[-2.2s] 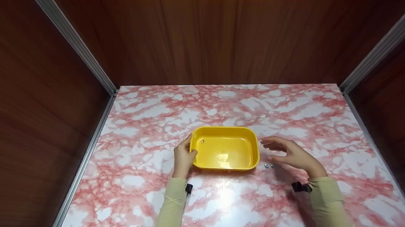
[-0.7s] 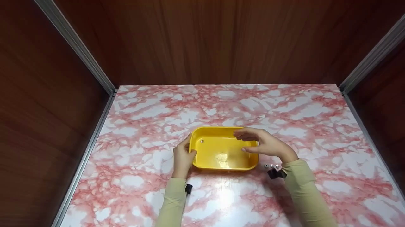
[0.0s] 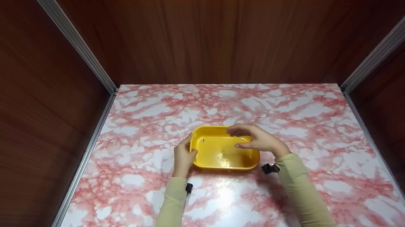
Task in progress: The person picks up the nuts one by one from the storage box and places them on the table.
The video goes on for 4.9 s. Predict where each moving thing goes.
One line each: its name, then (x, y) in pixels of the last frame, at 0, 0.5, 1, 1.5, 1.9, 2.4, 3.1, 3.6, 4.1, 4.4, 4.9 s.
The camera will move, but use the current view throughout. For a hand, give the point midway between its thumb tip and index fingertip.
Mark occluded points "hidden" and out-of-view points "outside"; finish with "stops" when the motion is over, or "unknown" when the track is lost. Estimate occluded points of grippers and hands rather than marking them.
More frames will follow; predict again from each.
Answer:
right hand: (235, 136) (228, 135) (224, 135) (222, 135) (220, 135) (220, 135) (216, 135) (216, 136) (213, 136) stops

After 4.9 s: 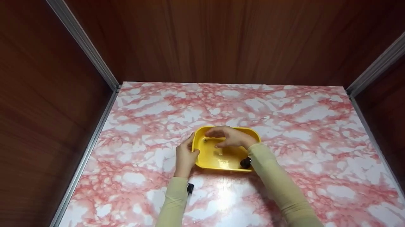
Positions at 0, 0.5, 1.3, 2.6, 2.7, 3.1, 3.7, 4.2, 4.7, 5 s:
small silver nut: (205, 141) (205, 141) (205, 141) (207, 145) (207, 145) (208, 147) stops

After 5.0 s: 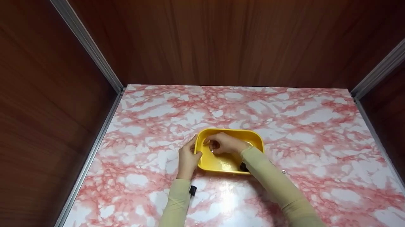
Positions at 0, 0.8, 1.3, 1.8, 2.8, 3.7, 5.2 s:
small silver nut: (212, 151) (212, 151) (210, 149) (212, 148) (217, 144) (221, 144) (235, 149)
right hand: (212, 147) (211, 146) (211, 144) (212, 142) (217, 140) (221, 139) (234, 143)

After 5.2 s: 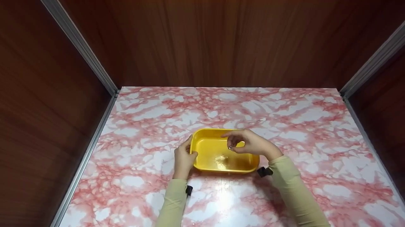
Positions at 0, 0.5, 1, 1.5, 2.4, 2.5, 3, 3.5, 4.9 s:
small silver nut: (230, 148) (233, 149) (236, 150) (240, 152) (250, 154) (252, 154) (259, 154) (263, 156) (276, 164)
right hand: (229, 142) (233, 143) (235, 144) (240, 146) (250, 147) (252, 147) (258, 149) (261, 151) (276, 157)

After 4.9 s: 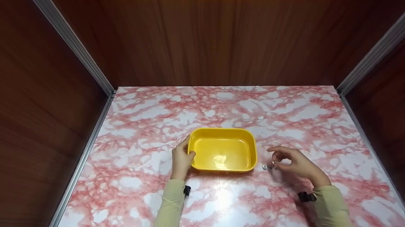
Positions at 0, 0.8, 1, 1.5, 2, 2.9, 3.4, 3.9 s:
small silver nut: (274, 163) (279, 166) stops
right hand: (274, 156) (281, 160) stops

